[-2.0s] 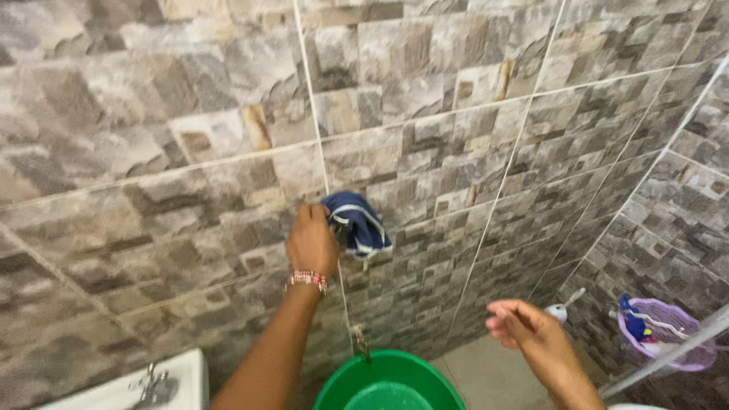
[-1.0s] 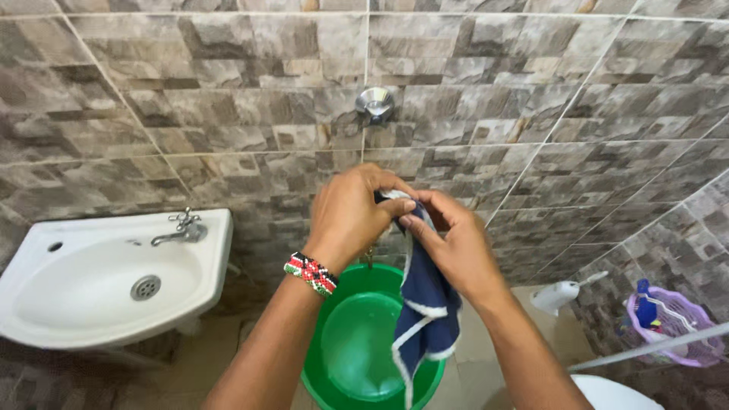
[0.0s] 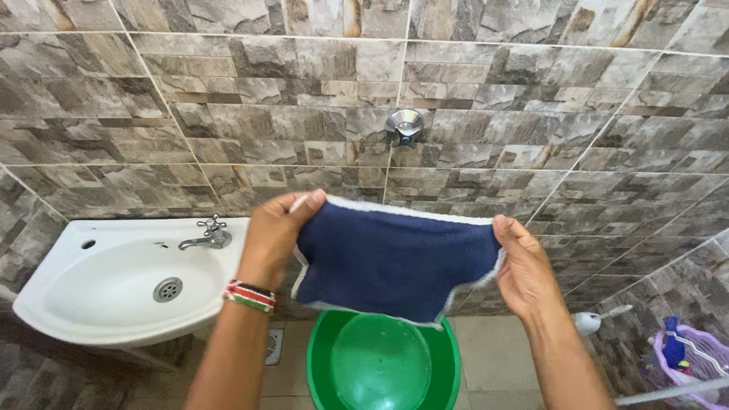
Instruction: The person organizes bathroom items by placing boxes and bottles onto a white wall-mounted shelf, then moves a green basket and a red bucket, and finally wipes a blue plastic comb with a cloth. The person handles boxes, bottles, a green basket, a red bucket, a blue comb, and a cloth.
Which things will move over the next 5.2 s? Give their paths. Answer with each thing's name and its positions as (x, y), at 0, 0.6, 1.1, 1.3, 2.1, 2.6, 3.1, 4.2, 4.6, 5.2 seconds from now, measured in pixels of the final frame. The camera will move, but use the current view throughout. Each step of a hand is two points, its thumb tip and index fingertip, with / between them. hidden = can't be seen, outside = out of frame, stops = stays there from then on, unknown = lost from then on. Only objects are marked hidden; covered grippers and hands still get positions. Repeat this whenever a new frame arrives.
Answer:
navy blue cloth with white trim: (393, 260) (377, 314) (348, 306) (368, 305) (404, 296) (394, 242) (399, 104) (430, 185) (433, 186) (504, 221)
left hand: (321, 197)/(326, 205) (385, 265)/(397, 245) (374, 269)/(370, 253) (387, 274)/(377, 265) (391, 225)/(377, 233) (389, 192)/(406, 183) (404, 216)/(373, 158) (403, 194)/(410, 193) (412, 196)/(405, 198) (439, 273)/(445, 274)
right hand: (500, 221)/(490, 226) (401, 251)/(393, 247) (395, 253)/(387, 250) (415, 243)/(407, 241) (444, 228)/(442, 225) (424, 190)/(426, 156) (432, 105)/(428, 94) (459, 195)/(455, 191) (461, 195)/(459, 201) (551, 287)/(543, 283)

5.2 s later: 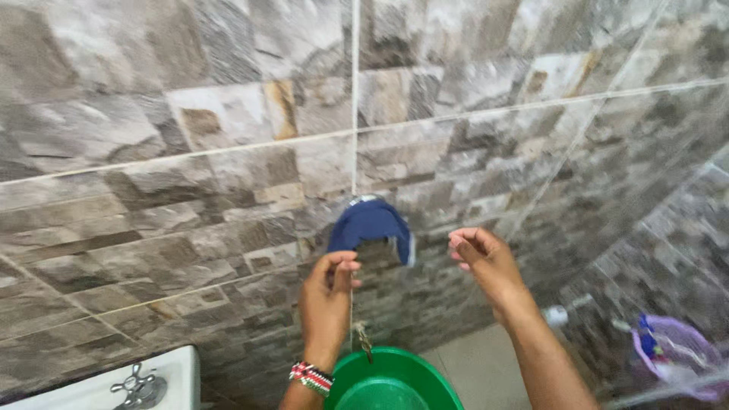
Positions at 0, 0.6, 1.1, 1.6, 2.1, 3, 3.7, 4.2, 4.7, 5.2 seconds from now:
left hand: (346, 261)/(353, 258) (460, 254)/(472, 257) (686, 347)/(690, 346) outside outside outside unknown
right hand: (455, 239)/(448, 236) (584, 281)/(569, 279) outside outside outside unknown

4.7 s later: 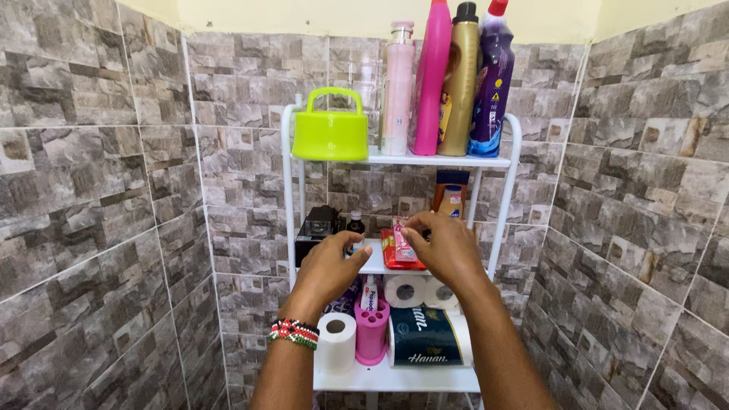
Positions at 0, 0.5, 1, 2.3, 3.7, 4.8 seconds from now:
left hand: (368, 250)/(356, 238) (370, 254)/(359, 241) (356, 252)/(343, 240) (381, 271)/(373, 260) (389, 286)/(387, 277) (387, 292)/(387, 283)
right hand: (405, 232)/(409, 228) (408, 237)/(412, 231) (407, 240)/(413, 235) (414, 244)/(410, 247) (424, 271)/(417, 278) (415, 258)/(409, 272)

